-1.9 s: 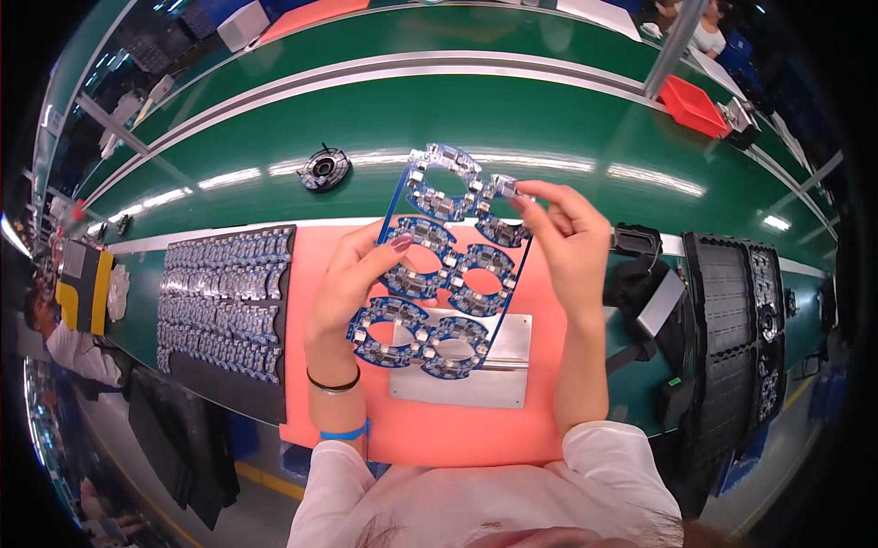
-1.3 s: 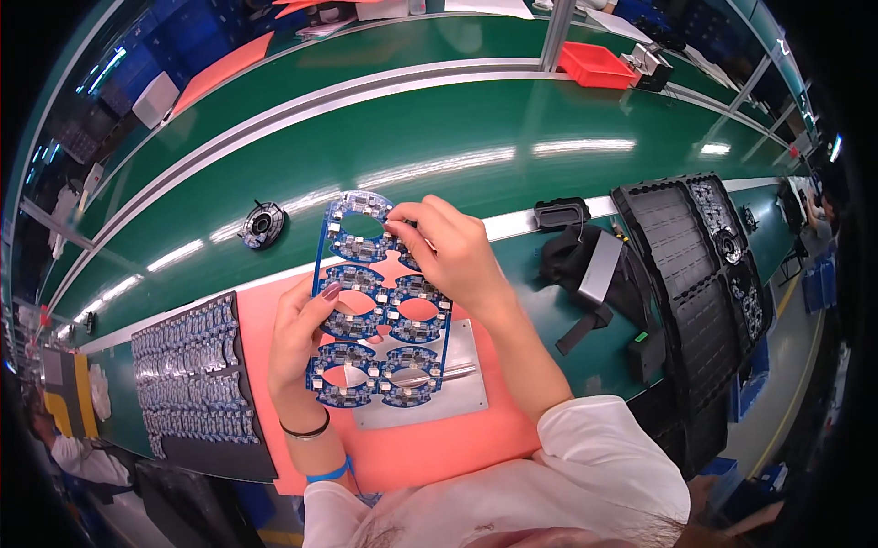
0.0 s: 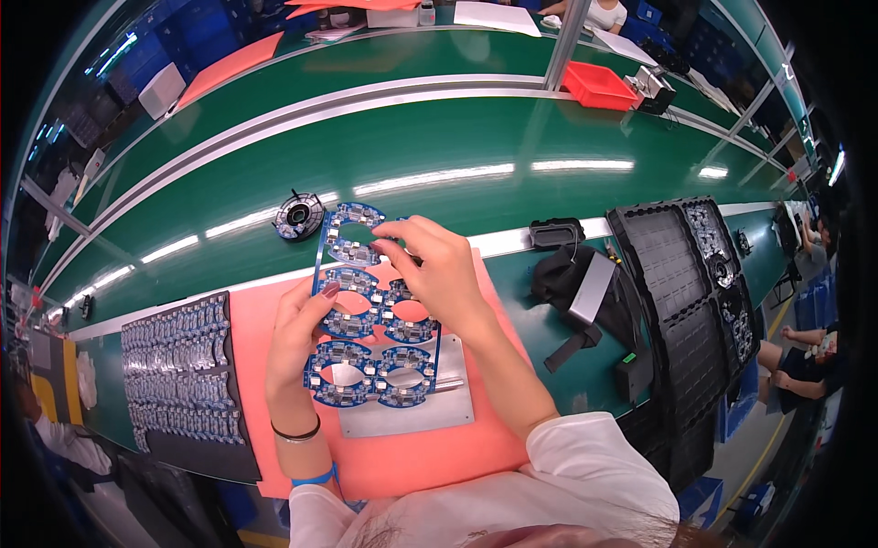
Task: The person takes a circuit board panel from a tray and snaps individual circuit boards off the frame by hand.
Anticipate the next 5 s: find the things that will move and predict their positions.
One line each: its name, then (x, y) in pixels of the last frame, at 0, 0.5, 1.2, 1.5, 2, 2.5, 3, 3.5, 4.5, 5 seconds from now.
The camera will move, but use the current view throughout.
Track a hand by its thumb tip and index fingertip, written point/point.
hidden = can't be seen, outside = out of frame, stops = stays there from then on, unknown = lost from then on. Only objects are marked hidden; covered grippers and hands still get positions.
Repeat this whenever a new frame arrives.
blue circuit board panel: (377, 308) (372, 301) (385, 316) (390, 310) (378, 311) (378, 310) (384, 298) (387, 317) (397, 320) (395, 322)
left hand: (331, 289)/(349, 280) (331, 282)/(350, 272) (351, 300)/(369, 284) (344, 294)/(362, 284) (329, 296)/(346, 279) (324, 287)/(339, 277) (340, 281)/(359, 272) (360, 295)/(380, 282) (369, 296)/(390, 285) (369, 296)/(389, 283)
right hand: (381, 245)/(382, 236) (462, 189)/(454, 193) (387, 229)/(392, 224) (457, 189)/(441, 200) (368, 255)/(372, 249) (384, 233)/(380, 232) (472, 190)/(452, 186) (369, 245)/(369, 232) (386, 234)/(388, 226) (382, 236)/(381, 225)

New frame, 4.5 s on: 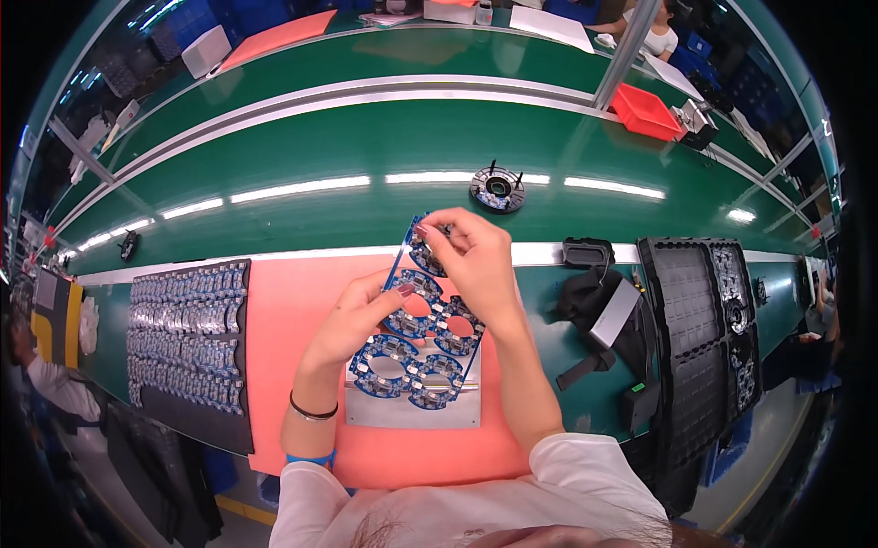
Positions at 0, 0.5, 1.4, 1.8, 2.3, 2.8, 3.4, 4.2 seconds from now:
blue circuit board panel: (431, 315) (429, 318) (438, 272) (356, 275) (246, 230) (255, 231) stops
left hand: (408, 287)/(428, 279) (407, 287)/(429, 278) (419, 233)/(430, 234) (310, 250)/(326, 234) (191, 254)/(210, 235) stops
right hand: (434, 227)/(437, 220) (430, 228)/(431, 217) (231, 505)/(210, 502) (300, 452)/(256, 455) (482, 296)/(479, 282) (396, 286)/(400, 280) (427, 344)/(423, 333) (412, 298)/(411, 295)

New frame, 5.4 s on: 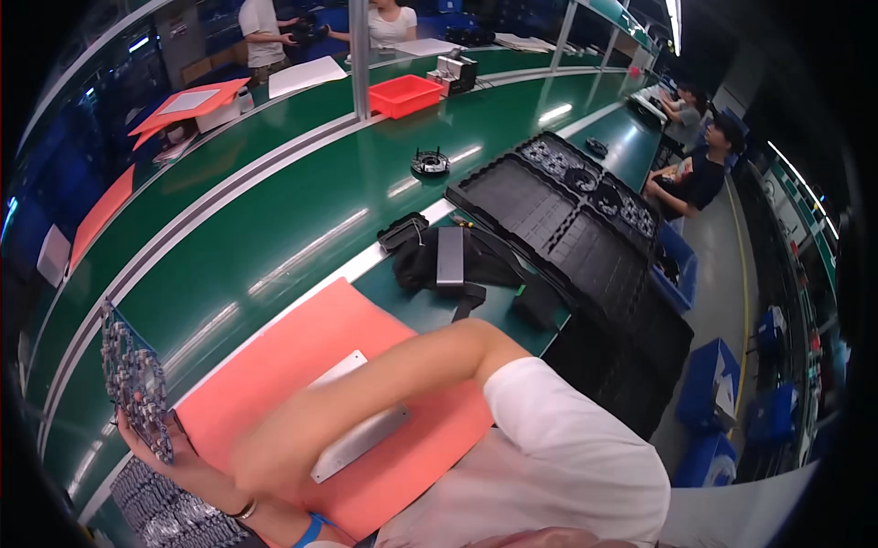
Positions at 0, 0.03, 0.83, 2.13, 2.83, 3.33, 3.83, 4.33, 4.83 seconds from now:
blue circuit board panel: (134, 377) (135, 373) (173, 341) (243, 336) (242, 334) (231, 333) (224, 336) (230, 336) (222, 340)
left hand: (121, 411)/(124, 395) (121, 409)/(125, 394) (137, 381)/(148, 355) (189, 353)/(198, 338) (196, 336)/(218, 325) (187, 339)/(207, 328) (181, 347)/(197, 332) stops
right hand: (274, 463)/(267, 454) (263, 488)/(266, 478) (283, 484)/(270, 480) (276, 273)/(266, 272) (261, 309)/(256, 299) (283, 232)/(278, 241) (258, 313)/(254, 304) (273, 249)/(268, 264) (249, 325)/(244, 322)

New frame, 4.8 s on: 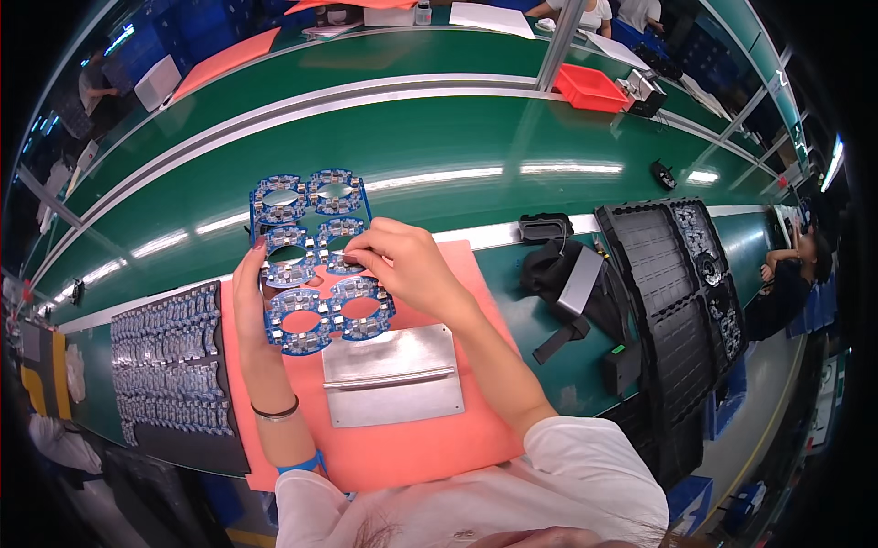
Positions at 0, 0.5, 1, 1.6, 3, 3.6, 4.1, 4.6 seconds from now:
blue circuit board panel: (316, 256) (321, 255) (330, 256) (335, 260) (331, 259) (349, 268) (343, 267) (349, 264)
left hand: (259, 244)/(285, 237) (267, 244)/(287, 236) (277, 240)/(303, 236) (282, 242)/(308, 239) (286, 244)/(310, 239) (301, 246)/(325, 245) (294, 240)/(315, 237) (299, 229)/(320, 241)
right hand: (356, 255)/(352, 249) (392, 212)/(385, 211) (371, 231)/(363, 225) (372, 226)/(368, 223) (433, 186)/(420, 191) (350, 261)/(352, 250) (448, 182)/(439, 178) (441, 177)/(431, 175)

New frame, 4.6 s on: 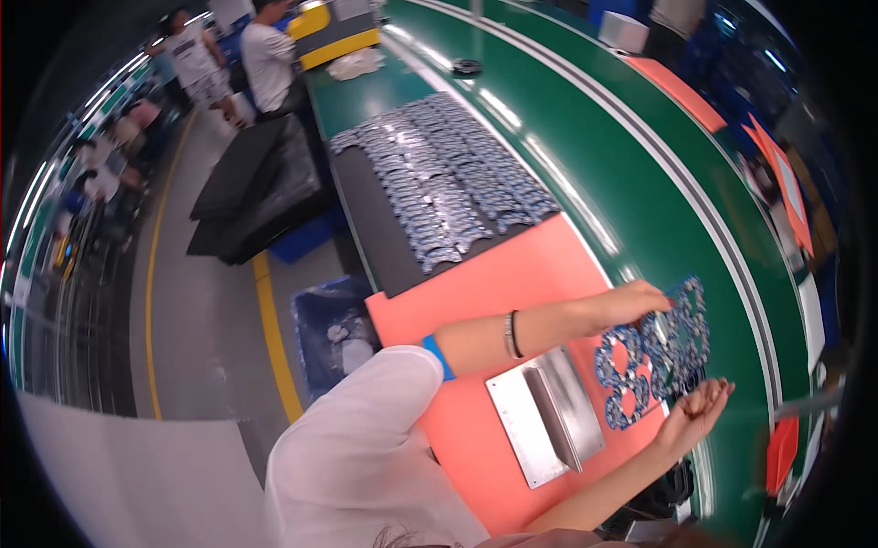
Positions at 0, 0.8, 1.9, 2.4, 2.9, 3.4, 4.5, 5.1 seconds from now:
blue circuit board panel: (656, 356) (656, 341) (670, 356) (671, 369) (660, 356) hidden (648, 335) (670, 354)
left hand: (672, 301)/(665, 321) (668, 294)/(669, 311) (692, 307)/(688, 324) (688, 325)/(684, 342) (689, 344)/(682, 351) (692, 346)/(683, 352) (654, 277)/(654, 278) (673, 303)/(669, 305)
right hand: (726, 394)/(725, 386) (677, 355)/(684, 348) (729, 389)/(720, 387) (739, 392)/(730, 387) (702, 339)/(700, 328) (680, 292)/(669, 285) (727, 408)/(710, 416) (658, 354)/(667, 346)

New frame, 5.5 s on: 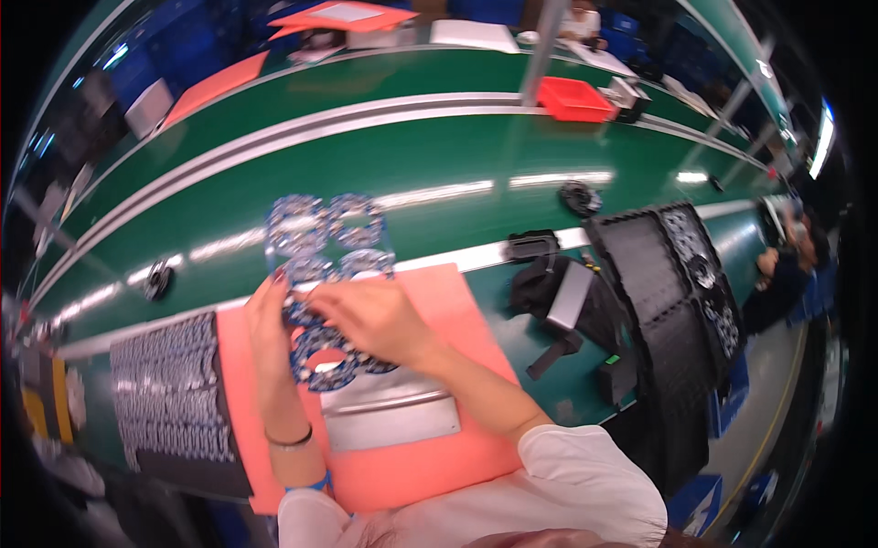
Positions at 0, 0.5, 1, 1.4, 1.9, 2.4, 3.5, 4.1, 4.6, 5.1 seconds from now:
blue circuit board panel: (332, 288) (334, 280) (365, 293) (355, 294) (366, 289) (366, 278) (350, 287) (337, 279) (327, 284) (334, 286)
left hand: (279, 277)/(297, 267) (284, 260)/(310, 263) (310, 260)/(346, 280) (315, 261)/(343, 275) (320, 245)/(351, 276) (323, 241)/(339, 277) (302, 254)/(321, 271) (288, 268)/(313, 261) (260, 270)/(277, 276) (262, 264)/(274, 257)
right hand: (321, 305)/(317, 295) (455, 191)/(440, 194) (343, 287)/(333, 276) (342, 284)/(331, 278) (354, 262)/(345, 256) (412, 207)/(398, 201) (330, 294)/(326, 286) (318, 305)/(317, 290) (300, 313)/(299, 299) (299, 307)/(303, 292)

